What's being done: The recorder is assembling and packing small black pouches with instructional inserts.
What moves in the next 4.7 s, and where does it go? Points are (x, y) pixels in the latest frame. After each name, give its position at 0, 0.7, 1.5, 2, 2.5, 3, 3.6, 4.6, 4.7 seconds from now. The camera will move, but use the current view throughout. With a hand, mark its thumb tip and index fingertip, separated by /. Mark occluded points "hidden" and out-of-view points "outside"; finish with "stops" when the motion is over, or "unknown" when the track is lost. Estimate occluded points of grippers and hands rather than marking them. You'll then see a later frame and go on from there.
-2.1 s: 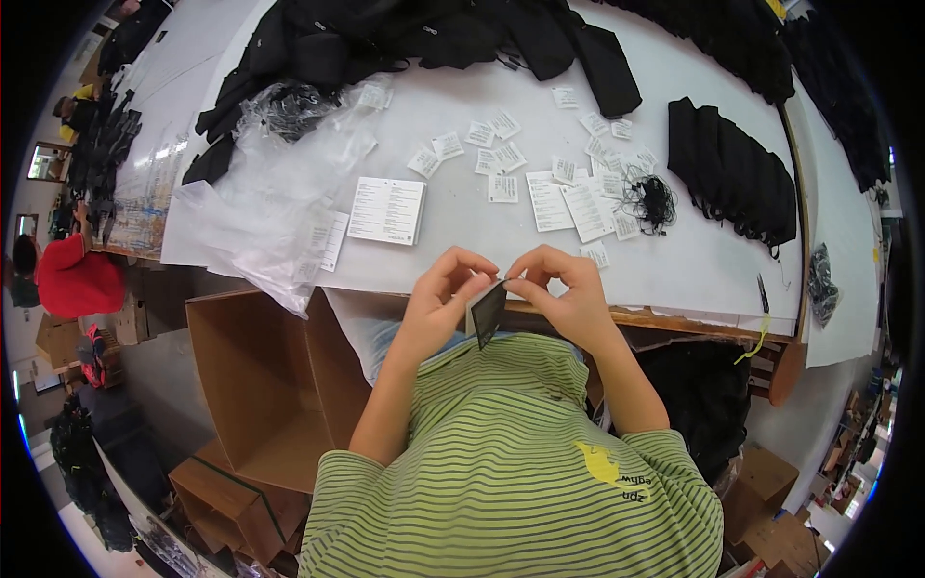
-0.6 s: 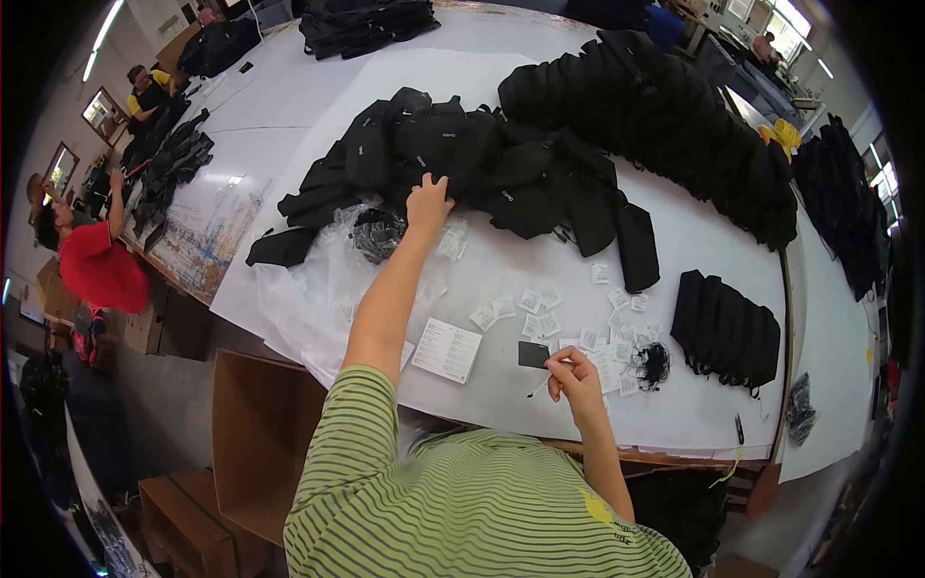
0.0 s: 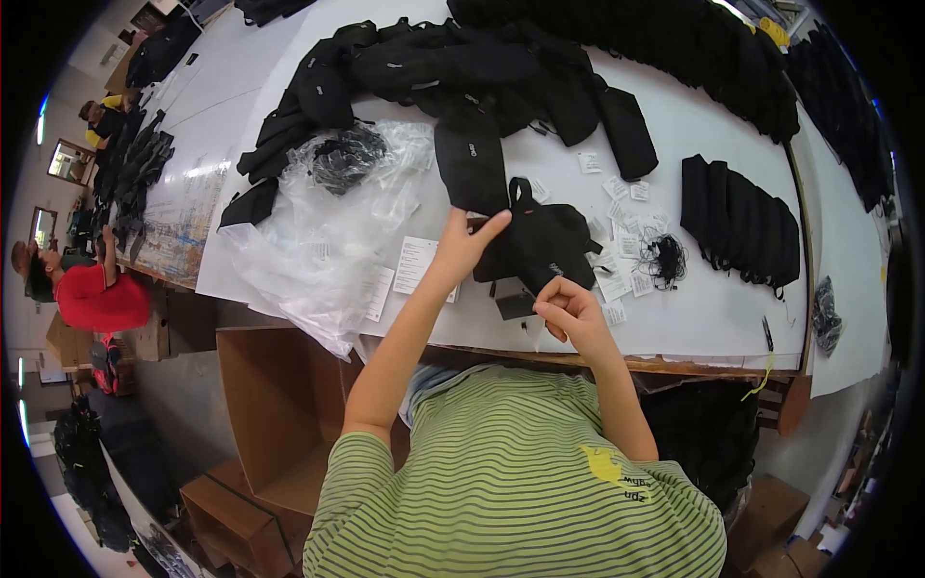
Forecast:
black zip pouch: (549, 249) (541, 249) (529, 275) (532, 263) (552, 277) (542, 282) (542, 277) (602, 313) (603, 314)
black hang tag with white card and string: (515, 302) (557, 292) (545, 286) (535, 280) (575, 304) (573, 306) (568, 285) (641, 277) (641, 279)
left hand: (503, 211)/(479, 194) (527, 197)/(523, 189) (527, 283)/(525, 268) (491, 251)/(488, 248) (549, 281)/(549, 273) (551, 297)/(546, 293) (515, 240)/(543, 229) (567, 316)/(568, 299) (569, 318)/(570, 302)
right hand: (539, 305)/(543, 309) (574, 281)/(575, 284) (546, 286)/(548, 272) (573, 281)/(573, 263) (601, 264)/(600, 270) (573, 276)/(577, 283) (621, 264)/(615, 274) (715, 267)/(700, 276) (714, 268)/(700, 278)

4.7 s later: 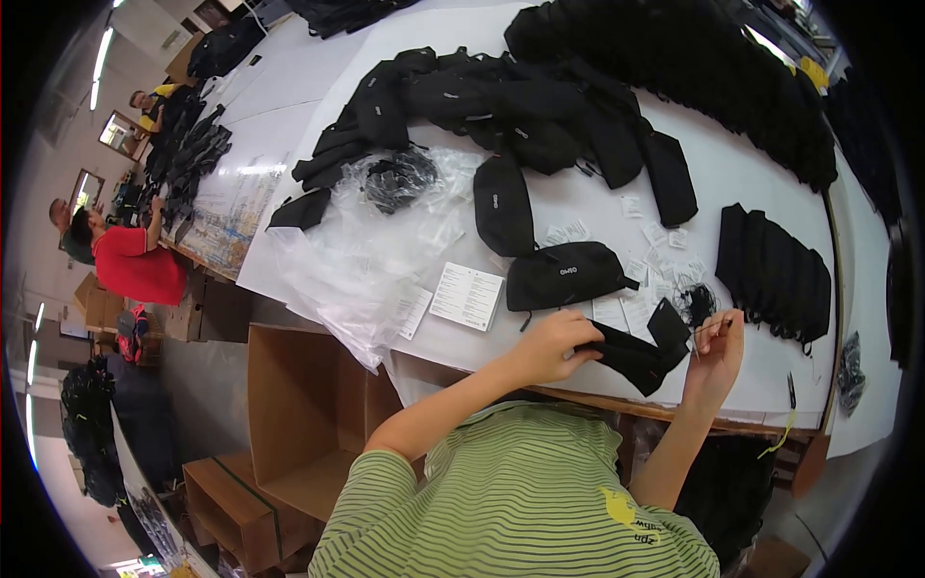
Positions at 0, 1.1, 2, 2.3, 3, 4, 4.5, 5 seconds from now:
black zip pouch: (627, 355) (504, 376) (539, 401) (550, 400) (585, 413) (527, 309) (570, 367) (543, 342)
black hang tag with white card and string: (668, 324) (627, 344) (601, 314) (587, 343) hidden hidden hidden hidden
left hand: (594, 357)/(596, 341) (478, 379)/(476, 366) (513, 415)/(512, 402) (532, 417)/(530, 402) (638, 359)/(632, 334) (523, 318)/(517, 294) (570, 376)/(570, 353) (534, 331)/(549, 320)
right hand: (741, 316)/(725, 325) (607, 365)/(612, 327) (607, 315)/(601, 333) (594, 349)/(606, 357) (598, 450)/(610, 438) (581, 357)/(585, 352) (626, 316)/(629, 305) (564, 374)/(572, 366)

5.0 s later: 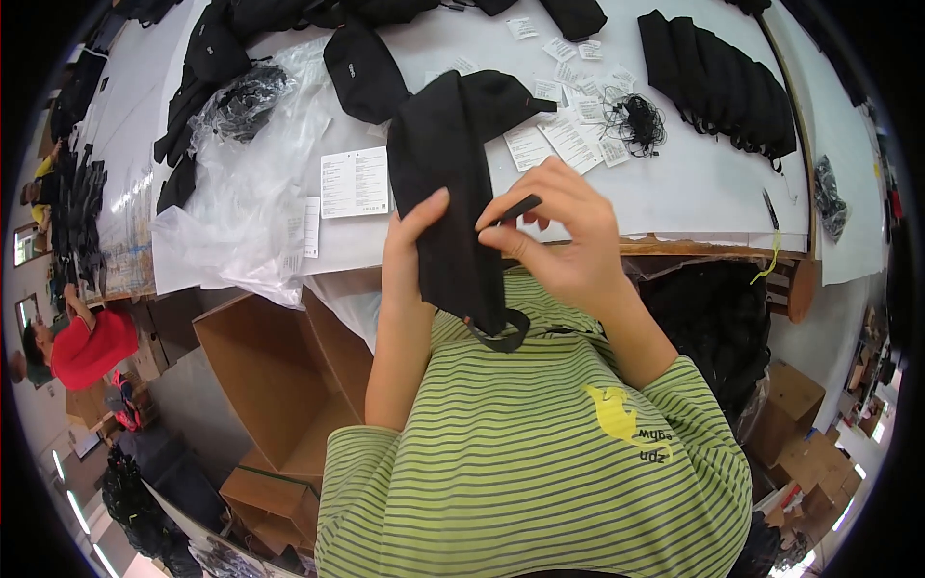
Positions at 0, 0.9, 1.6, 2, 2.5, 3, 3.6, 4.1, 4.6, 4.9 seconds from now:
black zip pouch: (448, 202) (432, 203) (448, 165) (495, 174) (526, 198) (659, 146) (772, 130) (761, 110) hidden hidden
left hand: (435, 193)/(454, 174) (405, 183)/(436, 178) (401, 195)/(436, 159) (437, 208)/(406, 162) (461, 221)/(434, 196) (516, 205)/(510, 180) (635, 90)/(621, 75) (700, 82)/(657, 55) unknown
right hand: (484, 234)/(491, 220) (472, 263)/(482, 247) (502, 227)/(501, 180) (563, 203)/(563, 180) (584, 211)/(588, 193) (711, 169)/(709, 157) (785, 148)/(778, 153) (759, 120)/(743, 119) unknown

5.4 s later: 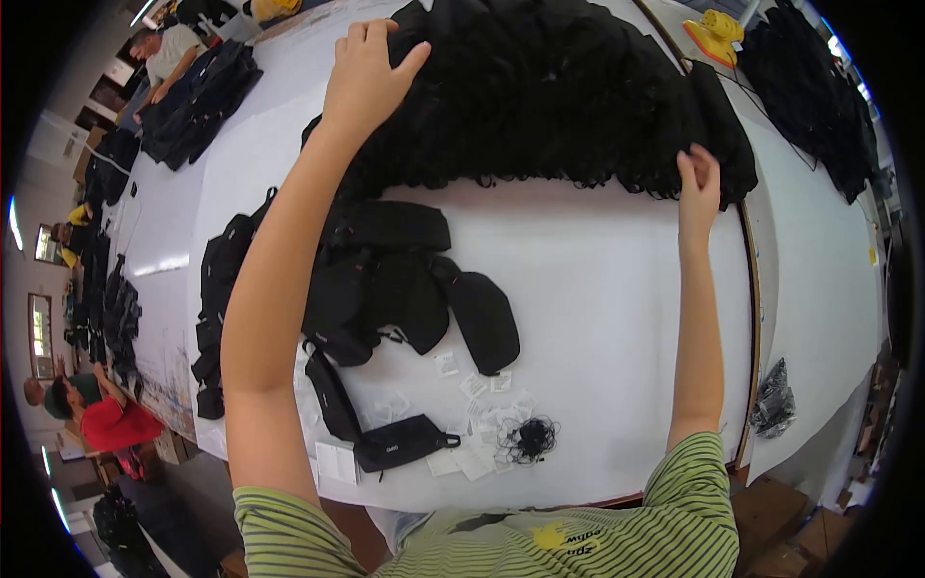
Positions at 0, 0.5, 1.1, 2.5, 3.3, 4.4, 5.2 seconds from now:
black hang tag with white card: hidden hidden hidden (337, 458) (398, 533) (409, 550) (466, 523)
black tag string: hidden hidden hidden (517, 513) (416, 532) (419, 538) (472, 516)
left hand: (420, 60)/(383, 36) (372, 425)/(369, 418) (403, 455)/(397, 442) (335, 462)/(320, 455) (407, 532)/(403, 528) (412, 536)/(414, 533) (449, 451)/(450, 445)
right hand: (680, 155)/(690, 147) (506, 337)/(520, 318) (527, 488)/(527, 482) (526, 510)/(526, 506) (421, 535)/(424, 524) (424, 544)/(424, 540) (471, 521)/(472, 518)

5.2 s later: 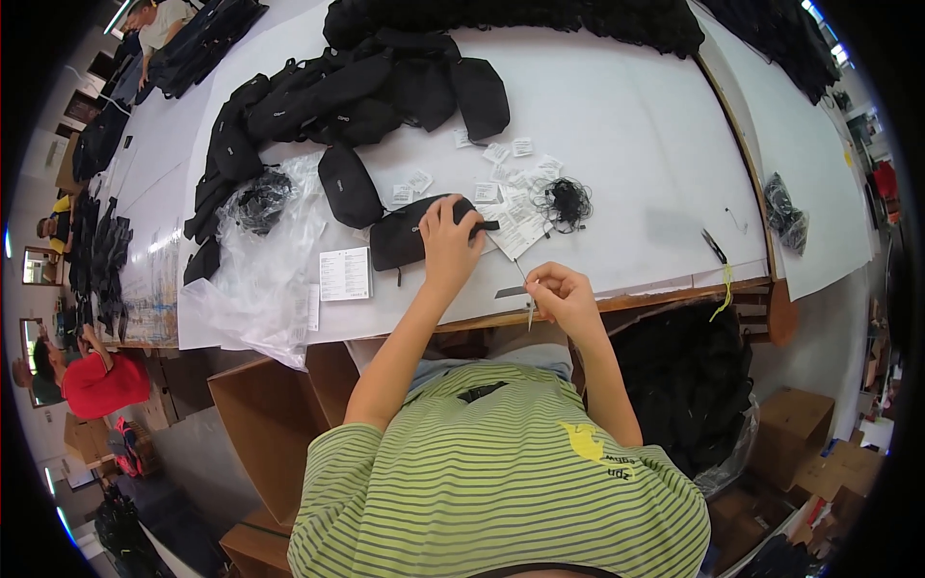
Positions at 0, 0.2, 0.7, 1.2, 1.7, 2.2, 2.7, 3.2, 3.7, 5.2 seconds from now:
black zip pouch: (419, 234) (429, 248) (424, 268) (425, 268) (428, 263) (429, 266) (429, 268) (443, 276) stops
black hang tag with white card: (519, 296) (512, 274) (492, 294) (466, 319) (490, 286) (486, 291) (486, 295) (503, 314) (495, 320) (507, 317)
black tag string: (525, 280) (527, 297) (493, 304) (449, 313) (492, 302) (476, 305) (473, 307) (479, 318) hidden hidden
left hand: (480, 234)/(480, 220) (482, 285)/(480, 265) (436, 324)/(433, 313) (407, 300)/(409, 295) (482, 312)/(479, 311) (472, 314)/(470, 317) (473, 317)/(469, 321) (478, 319)/(474, 322) (462, 322)/(459, 324) (486, 325)/(482, 327)
right hand: (526, 286)/(525, 288) (519, 281)/(521, 280) (456, 326)/(452, 314) (490, 306)/(495, 299) (506, 283)/(508, 293) (484, 299)/(488, 302) (481, 306)/(486, 307) (640, 303)/(650, 297) (680, 285)/(696, 274) (661, 281)/(696, 282)

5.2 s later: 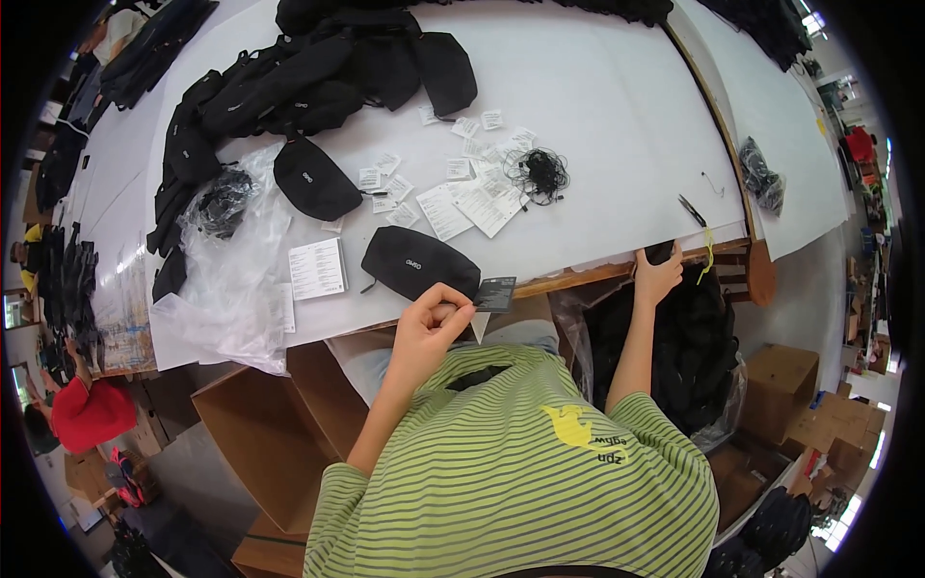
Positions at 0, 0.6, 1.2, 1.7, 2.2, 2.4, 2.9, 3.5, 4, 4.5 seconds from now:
black zip pouch: (421, 266) (427, 264) (424, 267) (416, 267) (419, 266) (409, 288) (417, 306) (432, 334) (449, 330) (453, 335)
black hang tag with white card: (493, 298) (497, 293) (495, 293) (513, 340) (503, 356) (484, 390) (470, 384) (511, 394) (513, 363) hidden
black tag string: hidden hidden hidden hidden (451, 329) (450, 349) hidden hidden hidden hidden
left hand: (472, 309)/(467, 311) (474, 308)/(469, 311) (471, 311)/(468, 313) (506, 355)/(501, 348) (441, 337)/(450, 329) (441, 356)/(449, 345) (424, 347)/(414, 325) (415, 347)/(420, 333) (436, 362)/(436, 344) (341, 297)/(356, 290)
right hand: (641, 246)/(676, 245) (644, 262)/(682, 259) (666, 235)/(689, 233) (443, 309)/(432, 259) (442, 272)/(432, 235) (441, 286)/(425, 254) (456, 332)/(428, 278) (483, 366)/(442, 315) (488, 329)/(450, 298) (485, 317)/(459, 306)

